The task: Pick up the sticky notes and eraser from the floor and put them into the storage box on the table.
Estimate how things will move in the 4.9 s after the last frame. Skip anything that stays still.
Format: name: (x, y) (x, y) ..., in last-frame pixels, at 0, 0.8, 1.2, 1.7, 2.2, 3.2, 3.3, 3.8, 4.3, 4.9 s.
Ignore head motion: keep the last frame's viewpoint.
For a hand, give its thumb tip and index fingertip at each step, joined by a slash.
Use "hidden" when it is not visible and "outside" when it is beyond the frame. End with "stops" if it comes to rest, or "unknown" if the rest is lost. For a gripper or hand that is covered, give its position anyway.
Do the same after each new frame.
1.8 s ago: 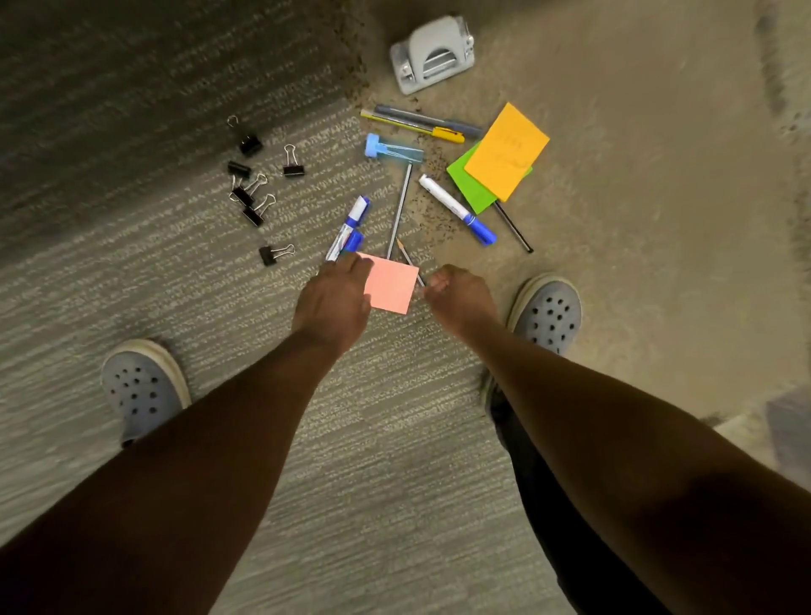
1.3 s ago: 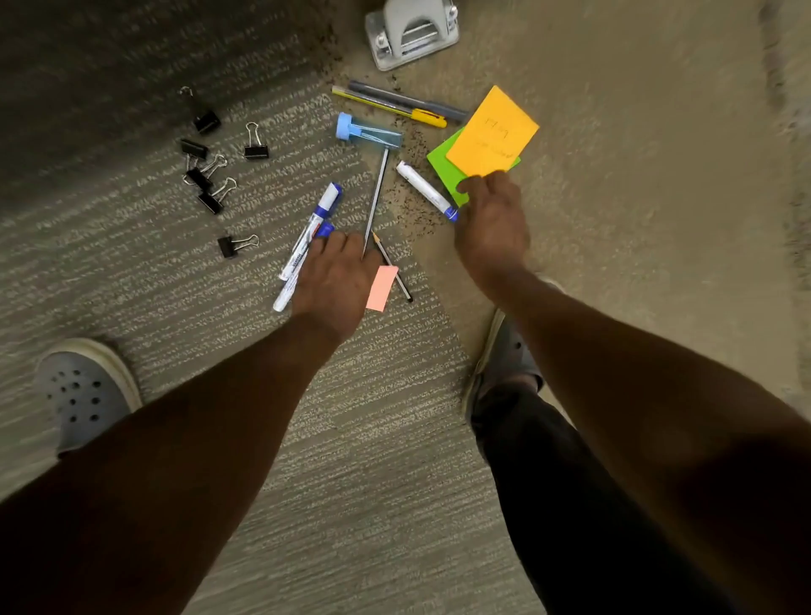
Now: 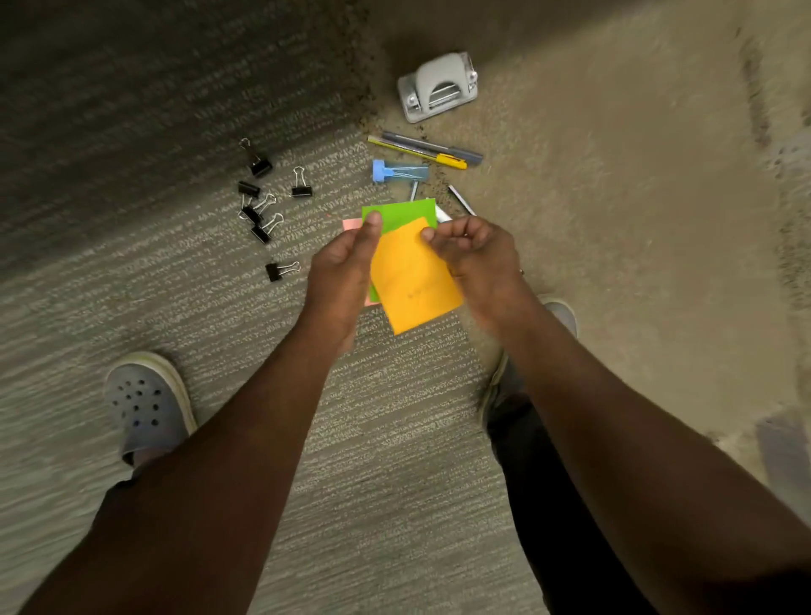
stack of colored sticky notes: (412, 270) (284, 268) outside hidden hidden hidden hidden hidden hidden hidden
light blue capped eraser: (397, 171) (368, 190) (176, 281) hidden hidden hidden hidden hidden hidden hidden
left hand: (377, 217)/(394, 229) (250, 224)/(254, 230) outside unknown
right hand: (420, 237)/(435, 239) (369, 207)/(381, 181) (99, 348)/(98, 213) unknown

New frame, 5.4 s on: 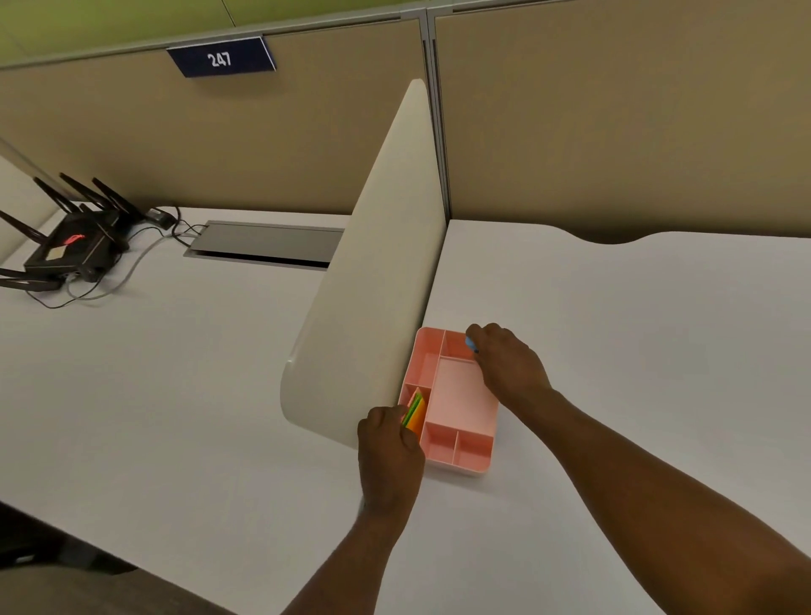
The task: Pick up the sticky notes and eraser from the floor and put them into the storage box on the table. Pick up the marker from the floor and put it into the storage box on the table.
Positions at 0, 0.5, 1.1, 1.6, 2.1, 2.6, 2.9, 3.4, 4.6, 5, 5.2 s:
light blue capped eraser: (470, 342) (495, 353) stops
left hand: (409, 422)/(405, 407) (419, 440)/(412, 425) (414, 497)/(404, 472) outside outside outside outside outside outside outside outside
right hand: (475, 349)/(472, 339) (514, 370)/(501, 357) (491, 455)/(500, 439) outside outside outside outside outside outside outside outside

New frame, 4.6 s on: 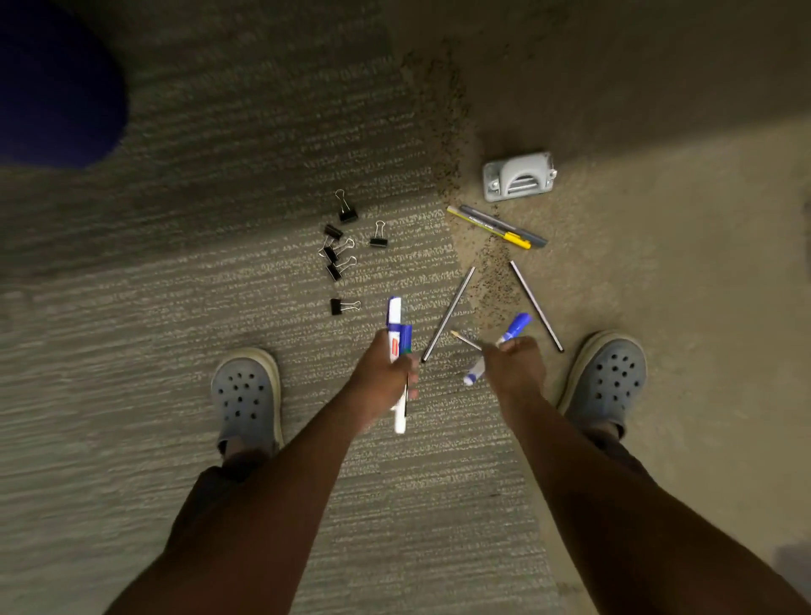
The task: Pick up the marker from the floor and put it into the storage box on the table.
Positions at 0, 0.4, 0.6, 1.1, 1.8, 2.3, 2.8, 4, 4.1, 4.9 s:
pair of whiteboard markers: (398, 359) (307, 459) hidden hidden hidden hidden hidden hidden hidden hidden
white marker with blue cap: (498, 347) (433, 449) hidden hidden hidden hidden hidden hidden hidden hidden
left hand: (409, 357)/(409, 346) (322, 445)/(356, 378) unknown
right hand: (485, 343)/(499, 347) (425, 467)/(414, 424) unknown

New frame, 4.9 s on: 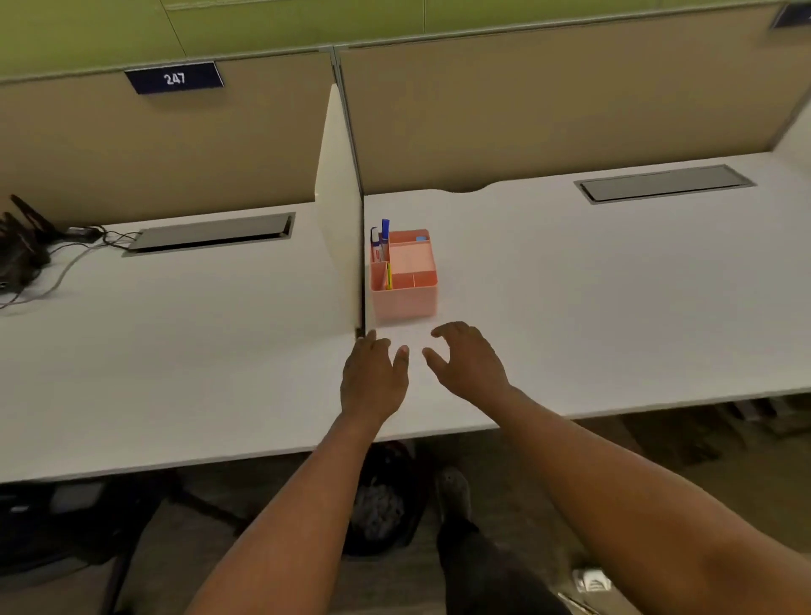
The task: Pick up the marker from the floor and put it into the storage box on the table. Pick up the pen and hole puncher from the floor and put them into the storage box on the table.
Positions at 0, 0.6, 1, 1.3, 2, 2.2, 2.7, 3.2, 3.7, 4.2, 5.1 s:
left hand: (401, 345)/(386, 341) (503, 500)/(480, 464) (557, 554)/(537, 527) outside outside outside outside outside outside outside outside
right hand: (425, 350)/(434, 333) (556, 514)/(570, 479) (661, 572)/(665, 549) outside/(697, 609) outside outside outside outside outside outside (597, 585)/(598, 577)

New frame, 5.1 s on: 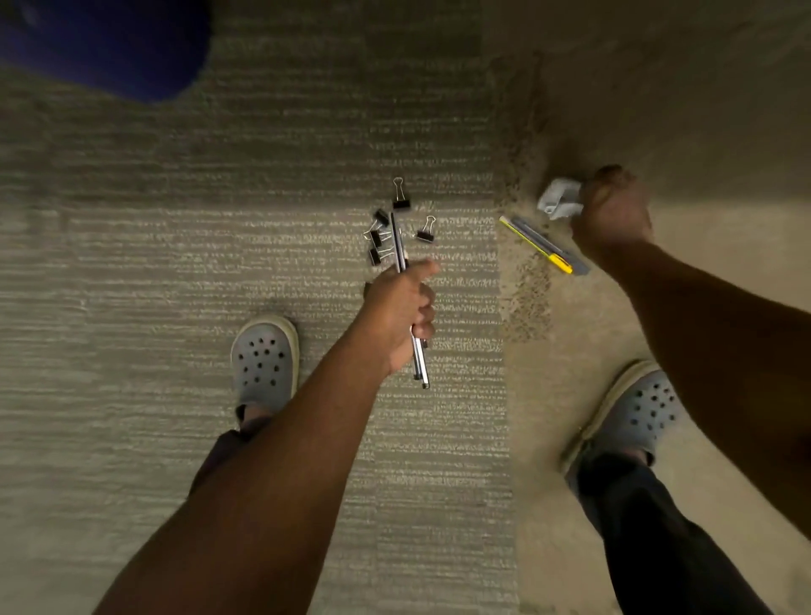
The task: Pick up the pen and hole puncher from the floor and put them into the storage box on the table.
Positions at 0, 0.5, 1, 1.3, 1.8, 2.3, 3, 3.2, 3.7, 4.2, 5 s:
bunch of striped pencils: (409, 302) outside hidden hidden hidden hidden hidden hidden hidden hidden hidden
grey hole puncher: (565, 199) (513, 440) hidden hidden hidden hidden hidden hidden hidden hidden hidden

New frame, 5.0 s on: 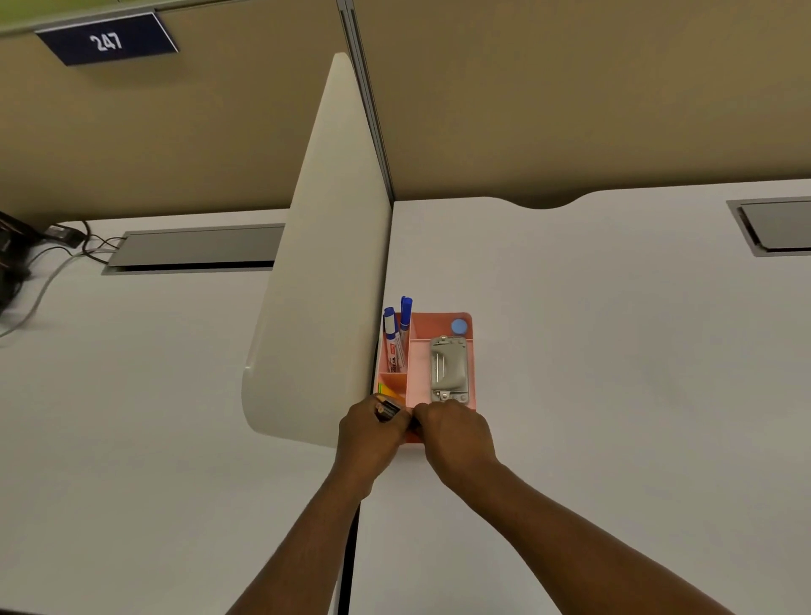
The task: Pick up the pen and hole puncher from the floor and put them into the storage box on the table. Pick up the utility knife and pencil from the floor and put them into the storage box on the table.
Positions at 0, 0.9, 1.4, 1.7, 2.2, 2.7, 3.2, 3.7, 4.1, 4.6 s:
left hand: (408, 402)/(396, 398) (400, 521)/(400, 508) outside outside outside outside outside outside outside outside
right hand: (421, 434)/(419, 411) (432, 541)/(444, 506) outside outside outside outside outside outside outside outside

